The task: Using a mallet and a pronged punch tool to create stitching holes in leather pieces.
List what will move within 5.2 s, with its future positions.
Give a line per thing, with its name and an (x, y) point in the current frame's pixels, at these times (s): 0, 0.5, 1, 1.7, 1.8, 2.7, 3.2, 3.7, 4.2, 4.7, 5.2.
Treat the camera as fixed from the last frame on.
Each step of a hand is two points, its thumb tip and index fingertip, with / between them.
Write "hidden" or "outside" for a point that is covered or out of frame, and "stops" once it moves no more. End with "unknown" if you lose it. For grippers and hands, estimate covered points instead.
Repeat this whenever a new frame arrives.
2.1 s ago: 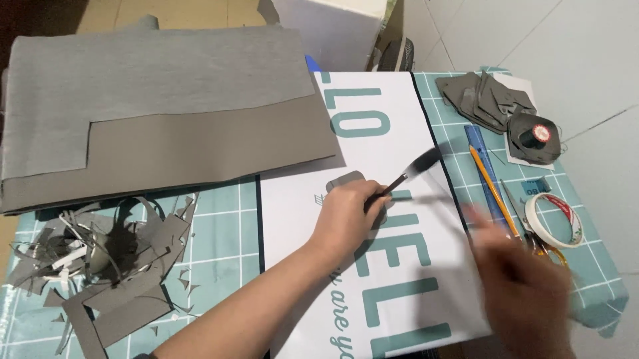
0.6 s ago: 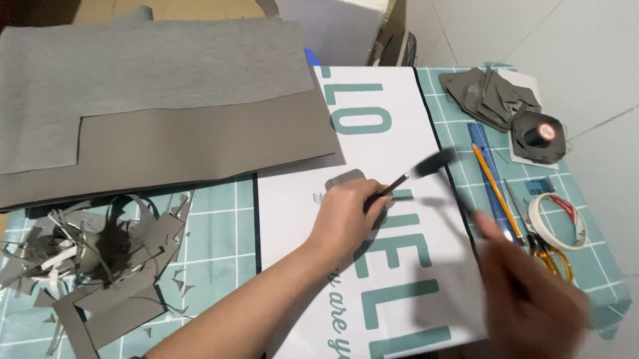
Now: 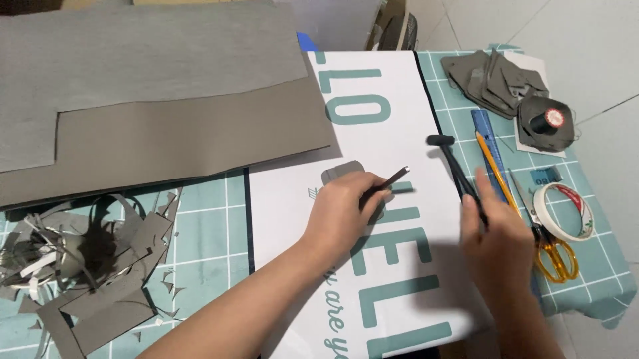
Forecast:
small black mallet: (456, 172) (433, 161) (433, 161) (433, 161) (433, 161) (433, 161) (433, 161) (433, 161) (497, 164) (466, 201) (534, 173)
metal pronged punch: (387, 183) (394, 176) (404, 167) (412, 175) (412, 175) (410, 175) (403, 181) (399, 190) stops
left hand: (387, 193)/(384, 190) (374, 202)/(376, 177) (372, 221)/(370, 197) (370, 207)/(370, 195) (369, 207)/(371, 195) (369, 204)/(370, 194) (383, 191)/(386, 173) (396, 208)/(394, 190) (395, 205)/(390, 202) stops
right hand: (471, 202)/(481, 172) (388, 163)/(392, 173) (394, 166)/(392, 176) (403, 172)/(401, 179) (402, 172)/(400, 178) (395, 174)/(395, 176) (391, 183)/(391, 185) (387, 226)/(412, 180) (510, 214)/(508, 201) (500, 254)/(488, 218) (561, 250)/(559, 220)

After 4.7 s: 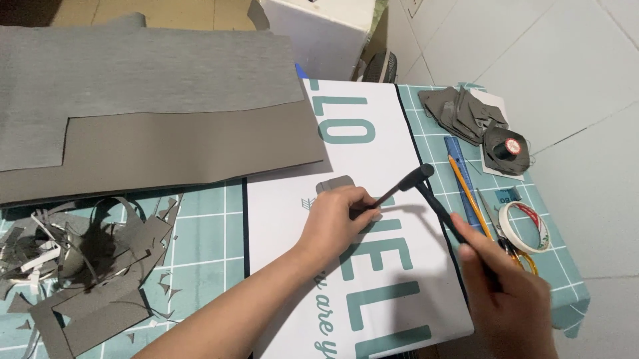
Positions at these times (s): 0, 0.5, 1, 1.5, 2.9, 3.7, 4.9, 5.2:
small black mallet: (440, 210) (492, 185) (441, 206) (437, 208) (437, 208) (555, 195) (440, 205) (424, 214)
right hand: (467, 251)/(457, 221) (512, 243)/(511, 220) (467, 250)/(462, 219) (465, 247)/(461, 222) (461, 248)/(456, 219) (550, 259)/(557, 220) (477, 252)/(475, 221) (448, 258)/(448, 229)

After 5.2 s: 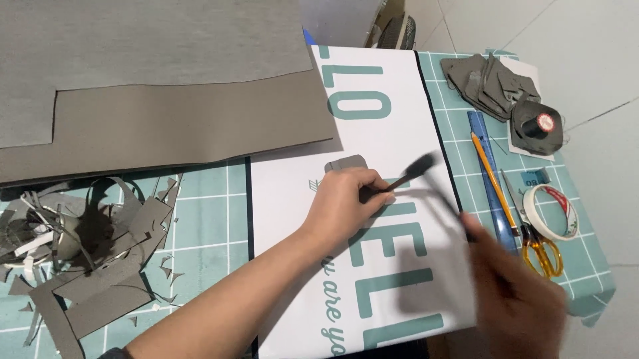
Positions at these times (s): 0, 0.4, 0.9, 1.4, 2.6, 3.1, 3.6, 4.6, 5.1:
small black mallet: (446, 201) (566, 191) (563, 195) (558, 191) (424, 162) stops
metal pronged punch: (391, 186) (398, 184) (397, 184) (396, 185) (407, 174) (458, 150) (430, 167) (424, 160) (410, 164)
small rounded grey leather piece: (347, 167) (347, 167) (347, 167) (347, 167) (347, 167) (347, 167) (363, 171) (349, 176) (345, 175)
left hand: (391, 196)/(386, 198) (391, 198)/(388, 198) (390, 198)/(385, 199) (390, 197)/(386, 197) (367, 222)/(373, 198) (370, 220)/(373, 195) (368, 199)/(348, 146) (380, 202)/(374, 204) (374, 198)/(371, 201)
right hand: (471, 251)/(473, 219) (567, 257)/(576, 216) (566, 267)/(575, 228) (565, 263)/(573, 219) (395, 175)/(399, 178) (450, 140)/(435, 159) (420, 165)/(414, 169) (420, 154)/(408, 171) (396, 179)/(398, 165)

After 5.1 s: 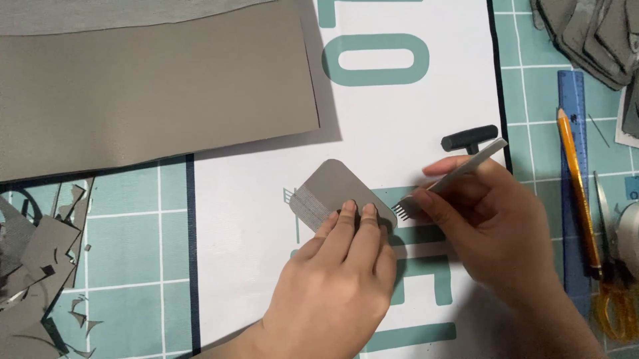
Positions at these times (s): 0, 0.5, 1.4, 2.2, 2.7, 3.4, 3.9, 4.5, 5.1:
small black mallet: (472, 149) (472, 149) (472, 149) (472, 149) (472, 149) (548, 224) (568, 198) (543, 205) outside
metal pronged punch: (450, 177) (441, 177) (443, 181) (436, 211) (421, 217) (419, 232) stops
left hand: (378, 239)/(374, 240) (374, 236)/(375, 231) (372, 236)/(377, 225) (455, 257)/(455, 215) (422, 241)/(430, 199) (415, 252)/(436, 218) (410, 253)/(437, 221) (412, 249)/(437, 212) (413, 248)/(438, 216)
right hand: (421, 201)/(428, 176) (412, 199)/(417, 172) (407, 203)/(421, 185) (419, 226)/(417, 204) (423, 248)/(430, 195) outside outside outside outside

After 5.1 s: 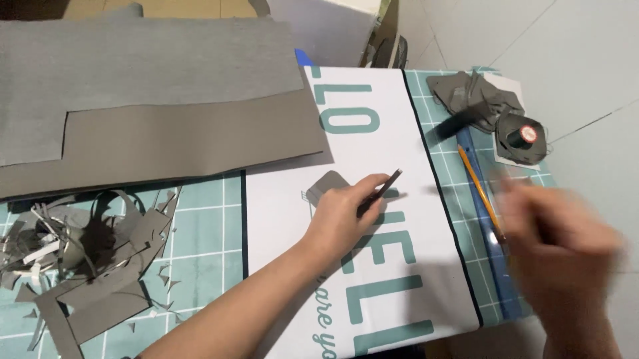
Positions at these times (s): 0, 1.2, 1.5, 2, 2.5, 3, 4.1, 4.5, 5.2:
small black mallet: (486, 155) (504, 151) (439, 183) (454, 180) (475, 167) (494, 159) (412, 167) stops
metal pronged punch: (380, 191) (380, 192) (379, 193) (380, 191) (380, 193) (380, 191) (391, 182) (394, 175) (406, 182)
small rounded grey leather piece: (329, 187) (329, 187) (329, 187) (329, 187) (329, 187) (329, 187) (329, 187) (346, 194) (354, 204)
left hand: (378, 201)/(388, 182) (376, 201)/(385, 186) (378, 200)/(385, 186) (375, 201)/(386, 187) (376, 202)/(385, 187) (376, 201)/(386, 186) (342, 215)/(358, 197) (345, 223)/(359, 196) (356, 224)/(357, 193)
right hand: (515, 195)/(510, 196) (523, 194)/(515, 195) (469, 212)/(460, 200) (487, 214)/(479, 189) (506, 209)/(502, 189) (518, 206)/(514, 193) (383, 183)/(389, 186) (386, 179)/(390, 184) (396, 182)/(406, 182)

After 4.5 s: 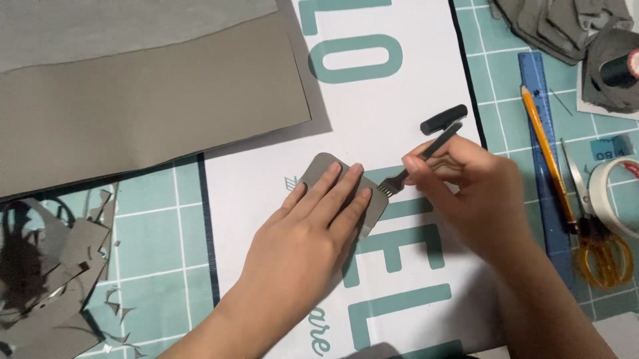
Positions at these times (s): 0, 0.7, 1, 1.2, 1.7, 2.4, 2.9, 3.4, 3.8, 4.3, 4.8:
metal pronged punch: (421, 158) (439, 164) (441, 170) (447, 174) (445, 178) (444, 183) (446, 182) (444, 182) (444, 182) (445, 189) (432, 189)
small rounded grey leather piece: (344, 192) (358, 203) (359, 209) stops
left hand: (344, 231)/(365, 191) (361, 231)/(362, 185) (359, 231)/(362, 185) (359, 222)/(363, 183) (358, 221)/(363, 183) (362, 219)/(364, 181) (361, 215)/(364, 181) (358, 212)/(363, 180) (358, 212)/(363, 181) (360, 213)/(363, 180) (356, 228)/(364, 186)
right hand: (408, 166)/(413, 170) (422, 163)/(439, 163) (424, 165)/(440, 172) (429, 169)/(445, 177) (427, 174)/(441, 179) (429, 176)/(443, 187) (430, 176)/(443, 182) (428, 174)/(441, 183) (429, 175)/(443, 184) (427, 180)/(444, 187) (409, 189)/(431, 193)

